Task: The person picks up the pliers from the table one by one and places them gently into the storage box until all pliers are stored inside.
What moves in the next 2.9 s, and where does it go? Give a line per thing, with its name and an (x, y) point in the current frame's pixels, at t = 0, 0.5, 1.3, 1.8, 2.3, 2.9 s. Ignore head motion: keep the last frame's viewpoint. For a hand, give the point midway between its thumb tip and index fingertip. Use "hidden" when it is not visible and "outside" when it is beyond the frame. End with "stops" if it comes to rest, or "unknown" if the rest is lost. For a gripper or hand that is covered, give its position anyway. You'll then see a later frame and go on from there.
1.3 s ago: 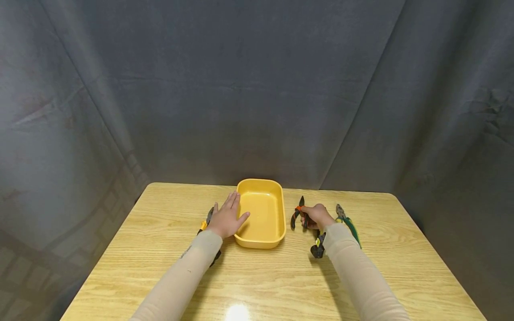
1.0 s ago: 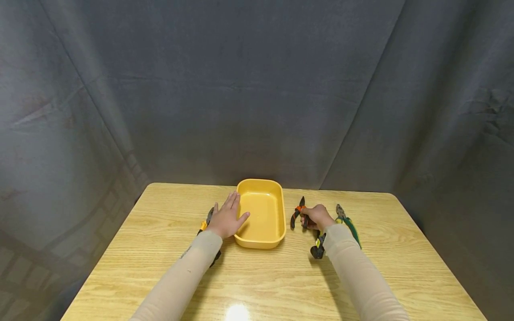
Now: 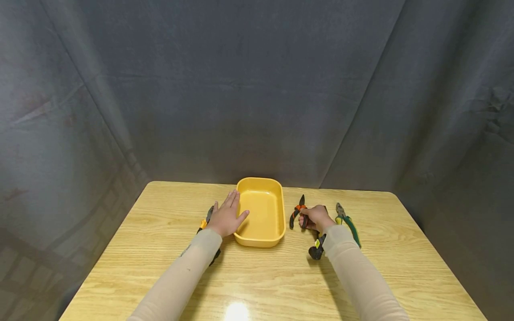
right hand: (303, 214) (303, 213) (302, 212) (302, 209) (304, 207) (302, 202)

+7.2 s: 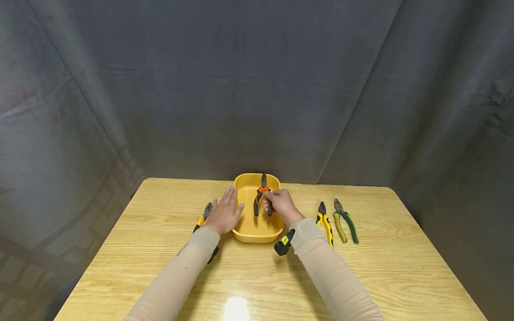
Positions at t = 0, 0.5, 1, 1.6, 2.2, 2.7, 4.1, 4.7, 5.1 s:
orange and black needle-nose pliers: (263, 192) (262, 191) (256, 195) (251, 201) (249, 205) (247, 207) (246, 210) stops
right hand: (266, 197) (265, 195) (259, 200) (254, 206) (251, 210) (250, 213) (247, 216) stops

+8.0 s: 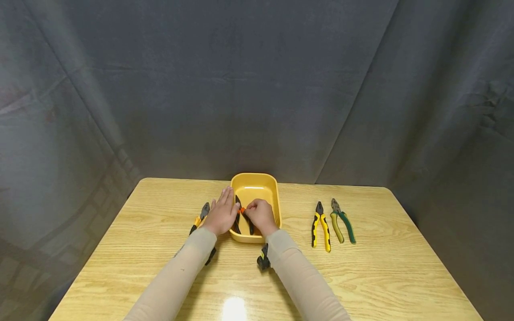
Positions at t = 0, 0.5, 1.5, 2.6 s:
right hand: (249, 212) (251, 205) (249, 199) (254, 201)

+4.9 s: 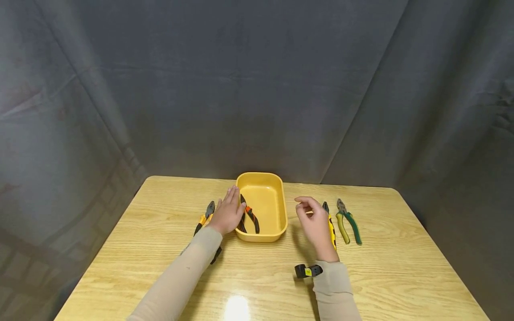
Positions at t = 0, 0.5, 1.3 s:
right hand: (300, 204) (312, 204) (335, 206)

